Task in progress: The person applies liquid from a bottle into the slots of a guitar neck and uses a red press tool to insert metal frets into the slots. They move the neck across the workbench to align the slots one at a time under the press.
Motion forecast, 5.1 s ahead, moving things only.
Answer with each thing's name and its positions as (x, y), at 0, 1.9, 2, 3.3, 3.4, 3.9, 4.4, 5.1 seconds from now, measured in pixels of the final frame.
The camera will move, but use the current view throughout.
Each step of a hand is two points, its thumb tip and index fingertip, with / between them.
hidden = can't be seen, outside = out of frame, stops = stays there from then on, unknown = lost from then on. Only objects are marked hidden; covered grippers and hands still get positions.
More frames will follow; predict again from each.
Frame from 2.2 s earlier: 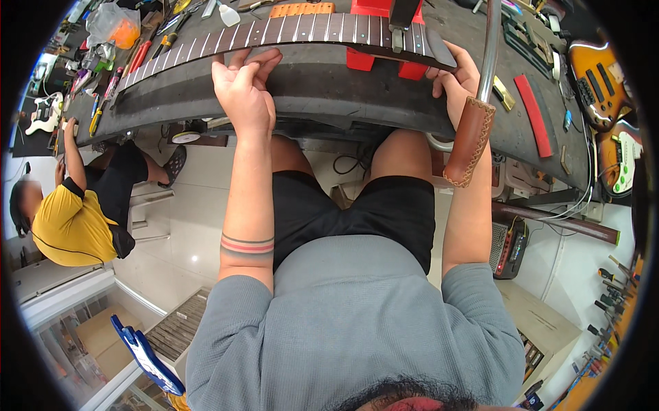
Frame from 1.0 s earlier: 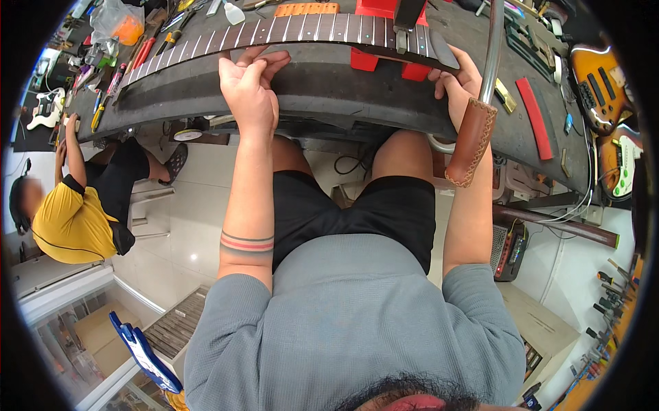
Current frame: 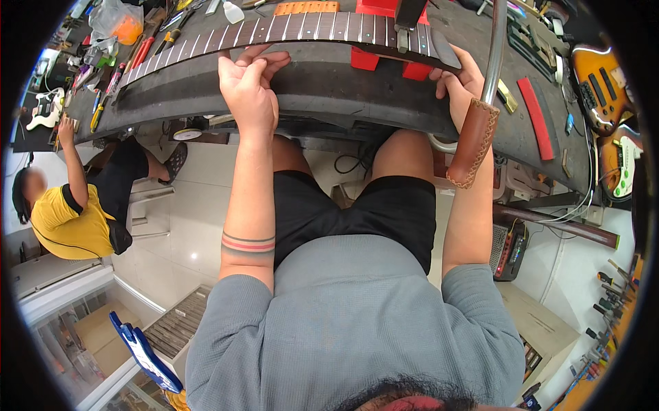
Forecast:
right hand: (446, 74)/(438, 45) (446, 75)/(438, 44) (446, 74)/(438, 45) (446, 73)/(438, 45) (446, 73)/(437, 45) (445, 72)/(439, 45) (449, 72)/(443, 46) (452, 73)/(459, 44)

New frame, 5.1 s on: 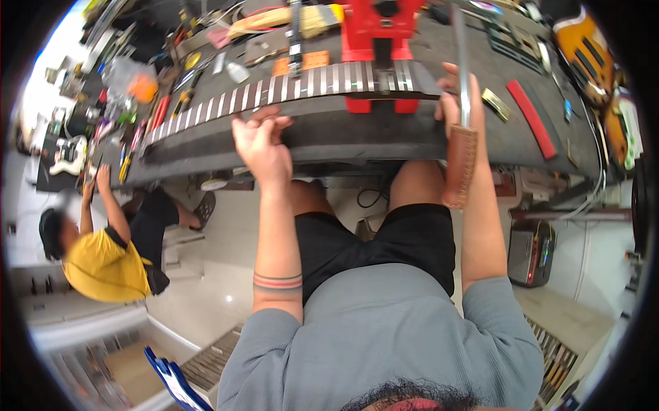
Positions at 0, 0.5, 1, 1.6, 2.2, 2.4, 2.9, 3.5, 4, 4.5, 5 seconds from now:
dark fretted guitar neck: (282, 89) (284, 96) (271, 131) (249, 111) (261, 105) (245, 126) (265, 146) (206, 133) (184, 137) (223, 109) (254, 130)
left hand: (269, 118)/(250, 104) (263, 124)/(253, 109) (253, 131)/(243, 121) (248, 131)/(246, 116) (253, 127)/(248, 114) (255, 130)/(252, 119) (260, 122)/(255, 115) (247, 127)/(245, 115) (244, 126)/(243, 121) (252, 124)/(248, 115) (265, 118)/(256, 109)
right hand: (444, 97)/(445, 66) (432, 103)/(427, 89) (435, 120)/(438, 93) (431, 126)/(428, 103) (432, 125)/(427, 95) (435, 121)/(434, 81) (436, 123)/(439, 71) (443, 129)/(442, 77) (442, 147)/(443, 123) (426, 144)/(422, 87) (429, 134)/(427, 86)

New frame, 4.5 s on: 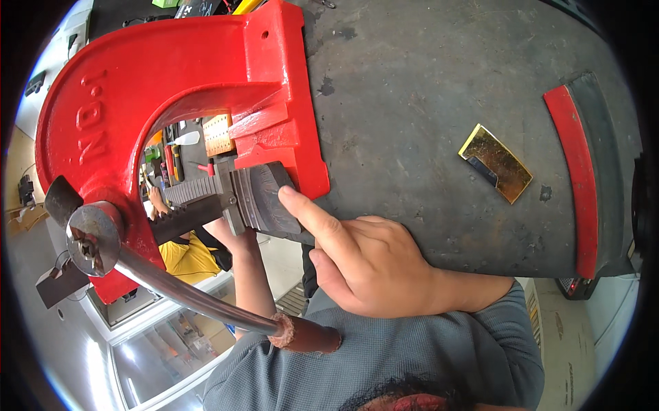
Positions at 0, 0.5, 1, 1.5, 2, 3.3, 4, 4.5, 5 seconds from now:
dark fretted guitar neck: (187, 192) (223, 190) (228, 158) (228, 158) (228, 158) (227, 152) (226, 155) (254, 186) (243, 190)
steel press lever with leather grip: (216, 310) (216, 310) (216, 310) (232, 342) (216, 330) (127, 403) (302, 3) (101, 135) (101, 135)
black press locking handle: (144, 287) (144, 287) (144, 287) (144, 287) (117, 241) (143, 233) stops
left hand: (214, 196)/(214, 177) (222, 185)/(215, 174) (241, 205)/(242, 203) (190, 264)/(159, 271) (165, 314)/(143, 273) (234, 173)/(231, 162) (222, 182)/(221, 169) (243, 216)/(248, 210) (258, 219)/(237, 194)
right hand: (328, 253)/(295, 187) (340, 231)/(310, 175) (384, 215)/(373, 189) (327, 287)/(342, 267) (335, 270)/(342, 285) unknown

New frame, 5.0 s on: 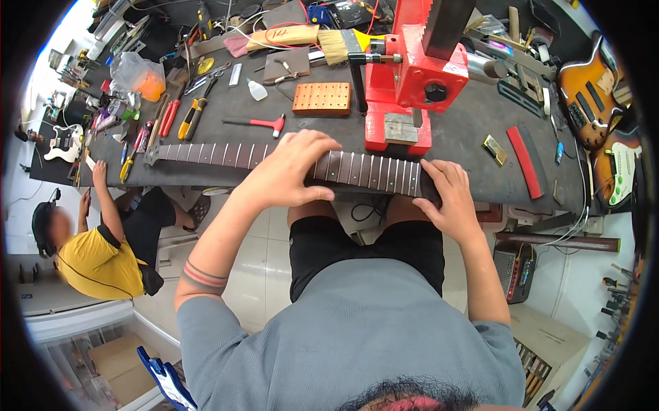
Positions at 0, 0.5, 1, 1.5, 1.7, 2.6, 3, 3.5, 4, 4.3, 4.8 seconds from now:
dark fretted guitar neck: (288, 161) (296, 161) (316, 167) stops
small translucent glue bottle: (256, 90) (252, 86) (311, 168) (369, 188) (374, 189) (376, 188) (376, 189) (375, 192) (375, 199) (374, 205) (373, 212)
left hand: (323, 182)/(334, 143) (265, 89)/(254, 81) (317, 173)/(314, 151) (375, 198)/(363, 182) (379, 198)/(367, 184) (381, 197)/(369, 185) (382, 197)/(370, 185) (381, 200)/(370, 187) (379, 207)/(370, 193) (378, 212)/(369, 198) (379, 218)/(370, 208)

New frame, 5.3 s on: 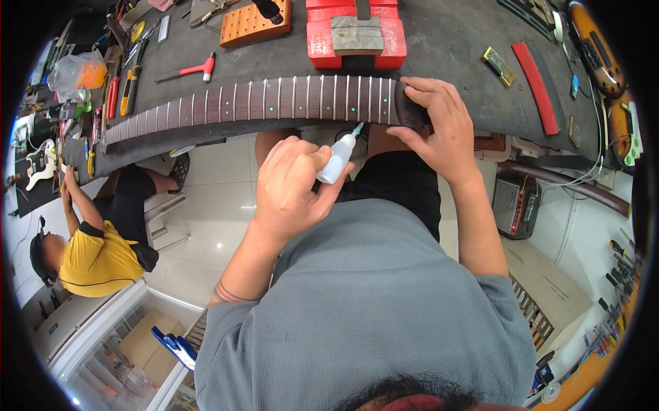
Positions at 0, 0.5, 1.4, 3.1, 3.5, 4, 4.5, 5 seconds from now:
dark fretted guitar neck: (271, 99) (272, 98) (266, 101) (221, 54) (215, 60) stops
small translucent glue bottle: (339, 157) (152, 91) (181, 34) stops
steel press lever with leather grip: hidden hidden outside hidden (599, 154) (538, 138) (534, 135) (539, 141)
left hand: (345, 166)/(327, 155) (158, 94)/(156, 68) (193, 75)/(183, 53) (208, 75)/(247, 34) (212, 74)/(250, 35) stops

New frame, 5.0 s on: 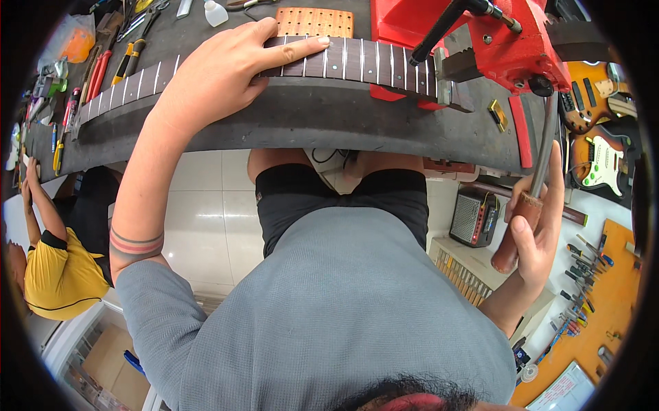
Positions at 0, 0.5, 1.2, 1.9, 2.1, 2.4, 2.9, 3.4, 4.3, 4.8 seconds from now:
dark fretted guitar neck: (268, 57) (268, 58) (266, 58) (281, 64) (278, 67) (280, 56) stops
steel press lever with leather grip: (536, 185) (528, 180) (519, 172) (514, 167) (513, 169) (514, 165) (515, 159) (505, 147) (498, 134) (498, 143)
black press locking handle: (438, 31) (438, 31) (438, 31) (438, 31) (438, 31) (438, 31) (452, 27) outside (415, 12) (415, 12)
left hand: (256, 68)/(328, 44) (255, 70)/(328, 45) (252, 72)/(326, 45) (258, 80)/(324, 47) (254, 84)/(321, 48) (286, 91)/(315, 21) (419, 51)/(427, 26) unknown
right hand: (517, 219)/(550, 144) (504, 212)/(543, 142) (494, 190)/(518, 143) (502, 152)/(492, 169) (498, 156)/(490, 170) (499, 155)/(491, 161) (499, 157)/(490, 160) (486, 148)/(478, 155) (490, 140)/(476, 142) (461, 89)/(450, 89)

